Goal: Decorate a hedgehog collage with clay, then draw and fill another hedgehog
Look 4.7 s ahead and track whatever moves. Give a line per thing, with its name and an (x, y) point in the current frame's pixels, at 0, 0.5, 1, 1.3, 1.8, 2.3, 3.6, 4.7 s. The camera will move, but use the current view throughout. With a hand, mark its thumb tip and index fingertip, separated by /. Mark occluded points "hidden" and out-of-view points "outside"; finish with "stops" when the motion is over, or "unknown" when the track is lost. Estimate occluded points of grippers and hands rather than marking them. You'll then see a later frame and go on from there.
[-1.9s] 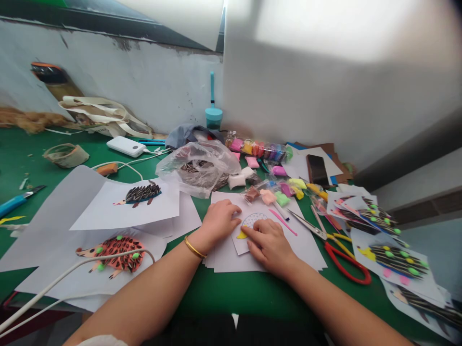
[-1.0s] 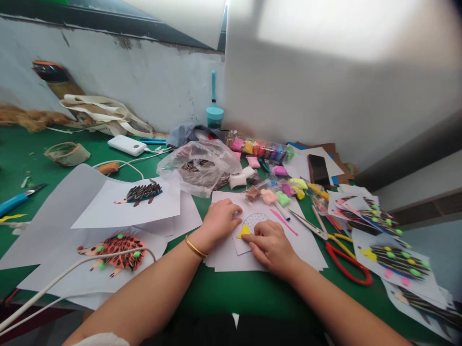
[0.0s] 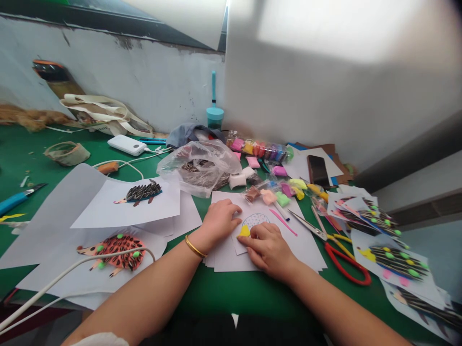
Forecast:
left hand: (239, 220)/(241, 213) (239, 220)/(241, 213) (239, 220)/(241, 213) (240, 218)/(245, 210) (235, 208)/(236, 209) (241, 240)/(241, 225) (239, 241)/(244, 226) (242, 246)/(250, 233)
right hand: (250, 246)/(239, 240) (249, 246)/(239, 237) (249, 247)/(239, 239) (263, 230)/(256, 213) (269, 229)/(261, 214) (267, 222)/(254, 210) stops

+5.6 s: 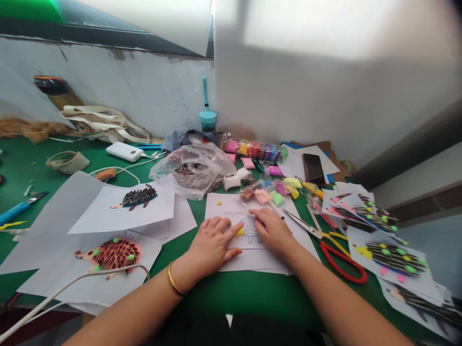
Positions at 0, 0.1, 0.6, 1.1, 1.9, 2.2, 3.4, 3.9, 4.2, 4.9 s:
left hand: (239, 252)/(243, 228) (237, 254)/(243, 231) (233, 257)/(240, 235) (231, 254)/(237, 234) (229, 249)/(235, 231) (228, 248)/(235, 230) (233, 240)/(231, 234) (238, 239)/(231, 232) (237, 237)/(231, 231) (240, 237)/(234, 229)

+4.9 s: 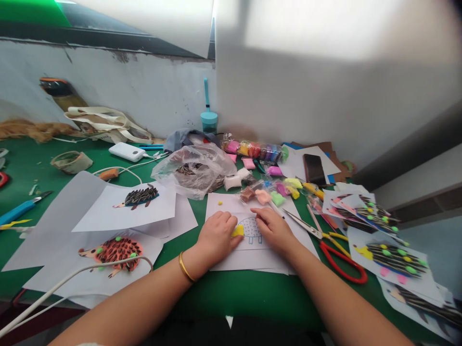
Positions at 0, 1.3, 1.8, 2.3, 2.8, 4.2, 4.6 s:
left hand: (241, 236)/(234, 229) (232, 236)/(235, 224) (230, 233)/(235, 224) (230, 233)/(235, 222) (229, 228)/(234, 227) (221, 239)/(233, 234) (222, 239)/(234, 233)

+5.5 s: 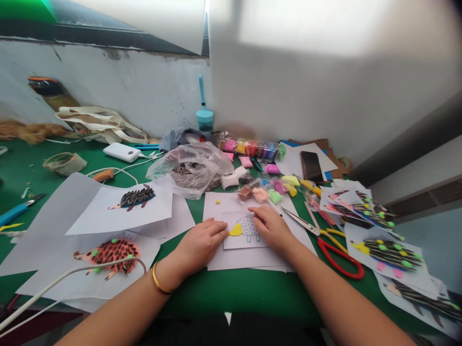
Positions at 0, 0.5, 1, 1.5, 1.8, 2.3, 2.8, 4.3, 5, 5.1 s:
small hedgehog drawing with yellow clay head: (245, 229) (245, 229) (245, 229) (245, 229) (245, 229) (247, 230) (245, 237) (224, 229) (225, 220) (225, 220)
pink clay sculpting tool: hidden hidden hidden hidden hidden hidden hidden (273, 212) (259, 225) (264, 225)
left hand: (219, 238)/(231, 233) (220, 238)/(232, 233) (221, 239)/(234, 236) (224, 240)/(240, 235) (223, 237)/(240, 229) (223, 235)/(238, 226) (225, 263)/(236, 249) (224, 277)/(225, 249) (245, 263)/(243, 232) (244, 261)/(243, 232)
right hand: (255, 218)/(247, 210) (255, 218)/(247, 210) (255, 218)/(247, 210) (255, 218)/(247, 210) (255, 218)/(247, 210) (255, 218)/(248, 210) (257, 220)/(247, 211) (277, 223)/(271, 213) (259, 220)/(260, 228) (255, 221)/(255, 227)

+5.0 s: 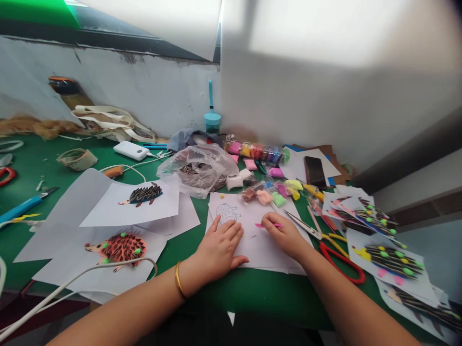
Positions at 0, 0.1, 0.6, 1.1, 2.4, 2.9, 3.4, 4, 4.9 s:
small hedgehog drawing with yellow clay head: (230, 219) (229, 219) (230, 218) (231, 220) (231, 220) (231, 220) (231, 220) (243, 236) (249, 222)
pink clay sculpting tool: (263, 226) (268, 226) (263, 231) (258, 231) (257, 237) (257, 237) (257, 237) (266, 238) (275, 227)
left hand: (249, 262)/(246, 232) (247, 260)/(246, 232) (239, 254)/(241, 237) (234, 255)/(236, 243) (233, 253)/(237, 243) (233, 253)/(237, 243) (233, 252)/(238, 243) (230, 265)/(237, 258) (240, 241)/(235, 212)
right hand: (263, 220)/(264, 228) (259, 221)/(259, 227) (254, 229)/(252, 229) (254, 232)/(249, 233) (255, 237)/(249, 238) (255, 237)/(248, 238) (255, 237)/(249, 238) (260, 230)/(249, 221) (270, 222)/(263, 216)

